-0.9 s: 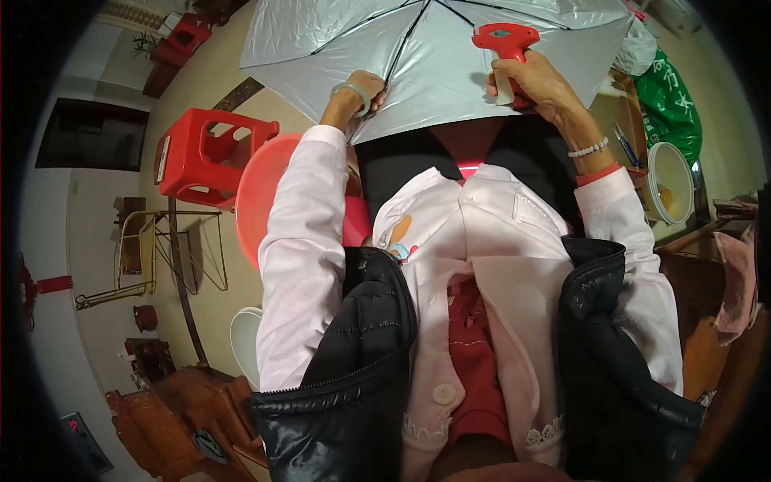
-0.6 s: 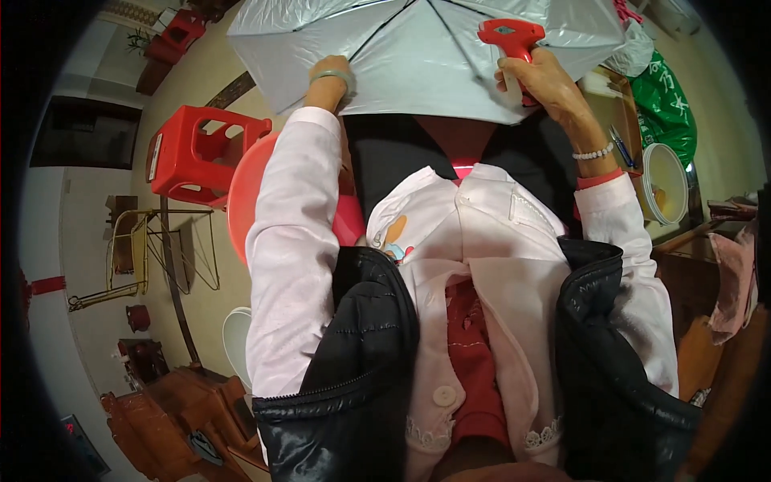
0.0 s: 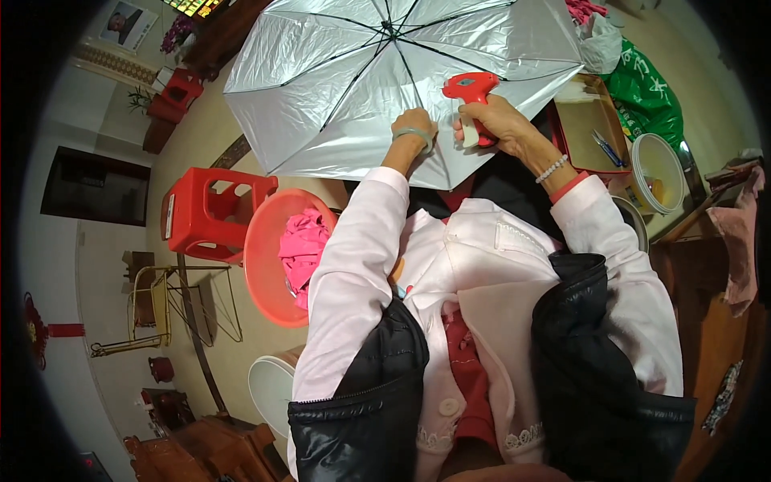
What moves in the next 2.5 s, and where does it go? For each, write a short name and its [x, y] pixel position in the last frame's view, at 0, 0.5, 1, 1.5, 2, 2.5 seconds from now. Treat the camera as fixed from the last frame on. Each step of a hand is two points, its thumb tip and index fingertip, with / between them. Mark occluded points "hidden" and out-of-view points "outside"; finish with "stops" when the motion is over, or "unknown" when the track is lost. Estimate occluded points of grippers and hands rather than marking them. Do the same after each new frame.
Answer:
open silver umbrella: [390, 48] [404, 80] [408, 94] stops
red tagging gun: [472, 94] [439, 119] [433, 132] [441, 136] stops
left hand: [430, 123]/[421, 124] [405, 132]/[406, 136] [405, 138]/[413, 140] stops
right hand: [464, 113]/[460, 116] [430, 136]/[430, 137] [420, 146]/[419, 147] [427, 141]/[424, 142] stops

